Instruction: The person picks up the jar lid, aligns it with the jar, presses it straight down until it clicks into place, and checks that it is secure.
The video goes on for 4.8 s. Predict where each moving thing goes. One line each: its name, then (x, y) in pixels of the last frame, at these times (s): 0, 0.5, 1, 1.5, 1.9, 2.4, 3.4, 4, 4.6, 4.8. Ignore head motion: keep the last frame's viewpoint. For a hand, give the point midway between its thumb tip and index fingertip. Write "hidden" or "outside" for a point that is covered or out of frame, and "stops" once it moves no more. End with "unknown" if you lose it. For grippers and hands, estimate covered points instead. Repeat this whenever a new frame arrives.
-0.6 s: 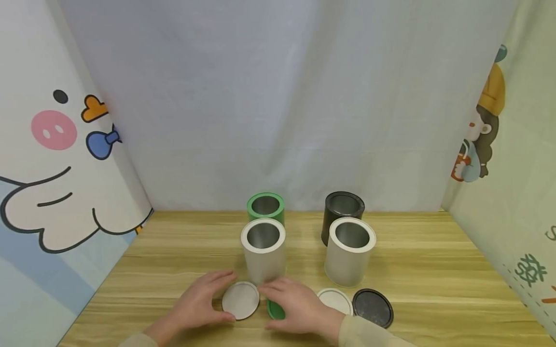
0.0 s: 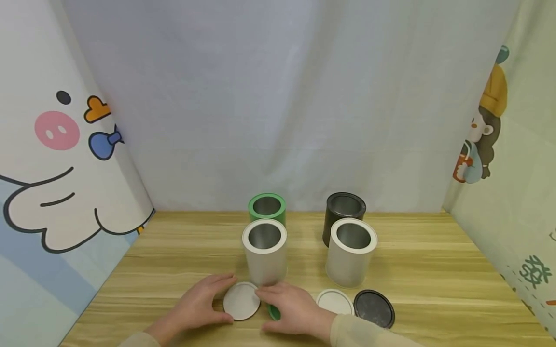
white round lid: (242, 301) (243, 302) (245, 304) (244, 306) (245, 306) (244, 306) (254, 291) (264, 279) (268, 260) (268, 255)
left hand: (237, 291) (237, 294) (238, 297) (237, 297) (237, 296) (236, 296) (242, 282) (251, 273) (253, 259) (253, 255)
right hand: (256, 300) (253, 300) (254, 302) (255, 306) (255, 306) (255, 302) (264, 287) (274, 275) (280, 255) (281, 249)

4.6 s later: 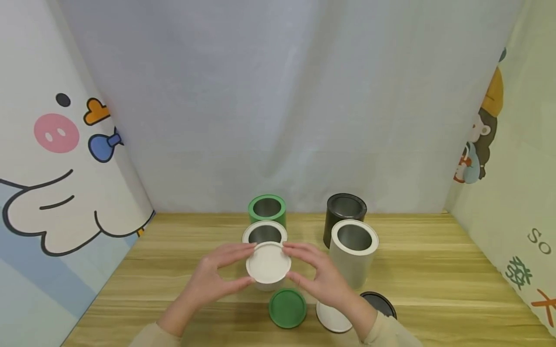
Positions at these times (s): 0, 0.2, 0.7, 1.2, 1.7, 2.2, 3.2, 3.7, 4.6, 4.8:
white round lid: (268, 262) (269, 257) (267, 244) (266, 233) stops
left hand: (253, 261) (254, 257) (253, 244) (253, 233) stops
right hand: (281, 257) (282, 251) (279, 240) (276, 230) (274, 232) (275, 232) (268, 233) stops

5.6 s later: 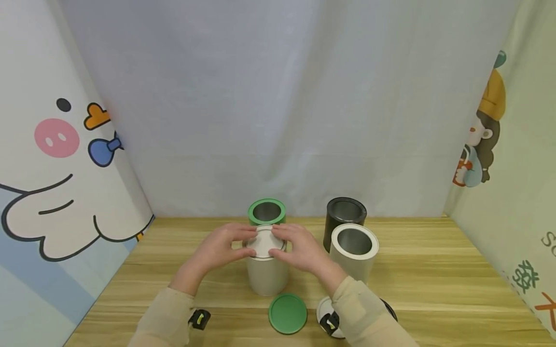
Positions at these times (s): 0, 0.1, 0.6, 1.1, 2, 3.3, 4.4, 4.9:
left hand: (255, 239) (255, 239) (257, 242) (257, 242) (257, 241) (256, 249) (246, 274) (259, 295)
right hand: (269, 236) (268, 237) (267, 238) (267, 238) (267, 237) (284, 254) (298, 279) (300, 291)

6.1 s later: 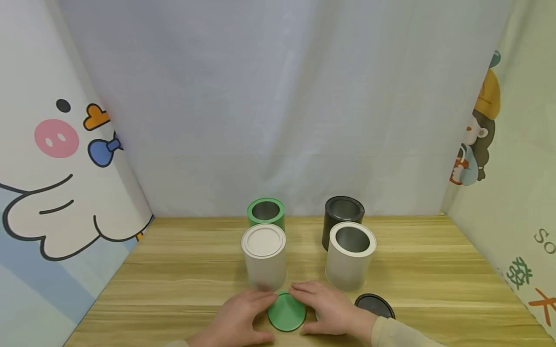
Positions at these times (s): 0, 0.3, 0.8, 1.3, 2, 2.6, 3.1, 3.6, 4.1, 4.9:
green round lid: (287, 311) (287, 312) (286, 312) (285, 316) (285, 319) (290, 309) (294, 297) (294, 289) (293, 277) (284, 252)
left hand: (274, 306) (275, 309) (275, 308) (275, 308) (275, 310) (278, 301) (280, 290) (278, 285) (276, 275) (267, 251)
right hand: (290, 301) (289, 303) (289, 303) (286, 307) (286, 309) (292, 300) (297, 288) (297, 281) (297, 271) (292, 248)

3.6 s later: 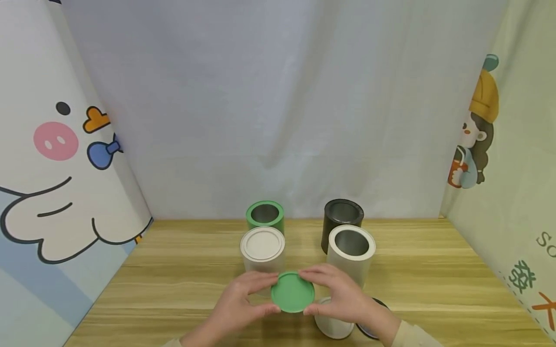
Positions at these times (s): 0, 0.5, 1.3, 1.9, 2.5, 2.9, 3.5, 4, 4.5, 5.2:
green round lid: (293, 292) (292, 280) (283, 255) (276, 238) (269, 223) (266, 217) (266, 213) stops
left hand: (277, 288) (275, 278) (266, 254) (261, 239) (255, 224) (254, 218) (256, 212) stops
right hand: (296, 285) (297, 274) (292, 251) (285, 234) (279, 219) (276, 214) (276, 210) (274, 209) stops

